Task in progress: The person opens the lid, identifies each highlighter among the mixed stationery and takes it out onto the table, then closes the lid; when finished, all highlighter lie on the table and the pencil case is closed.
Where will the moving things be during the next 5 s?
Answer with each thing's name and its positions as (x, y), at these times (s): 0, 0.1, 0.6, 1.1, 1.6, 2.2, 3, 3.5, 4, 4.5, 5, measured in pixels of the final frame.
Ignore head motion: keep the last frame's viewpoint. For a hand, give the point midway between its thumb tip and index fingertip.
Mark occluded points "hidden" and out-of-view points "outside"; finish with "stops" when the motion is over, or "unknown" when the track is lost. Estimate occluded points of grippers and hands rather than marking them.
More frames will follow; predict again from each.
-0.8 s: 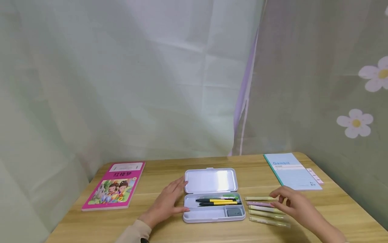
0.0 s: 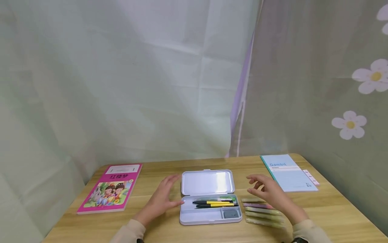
left hand: (175, 189) (175, 188) (174, 181) (175, 185) (176, 189) (176, 188) (177, 189) (177, 191) stops
right hand: (240, 184) (238, 183) (230, 180) (227, 185) (227, 185) (228, 185) (227, 185) (229, 182) (222, 173) (214, 178) (215, 180)

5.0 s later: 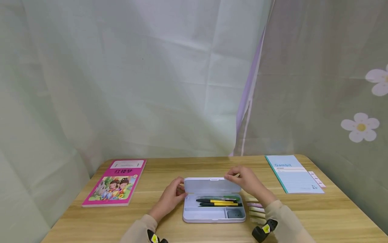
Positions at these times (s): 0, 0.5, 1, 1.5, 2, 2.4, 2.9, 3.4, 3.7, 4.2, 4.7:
left hand: (180, 190) (180, 189) (180, 190) (192, 200) (195, 204) stops
right hand: (219, 179) (219, 188) (219, 194) (218, 201) (219, 204) (220, 206) (220, 206) (219, 207) stops

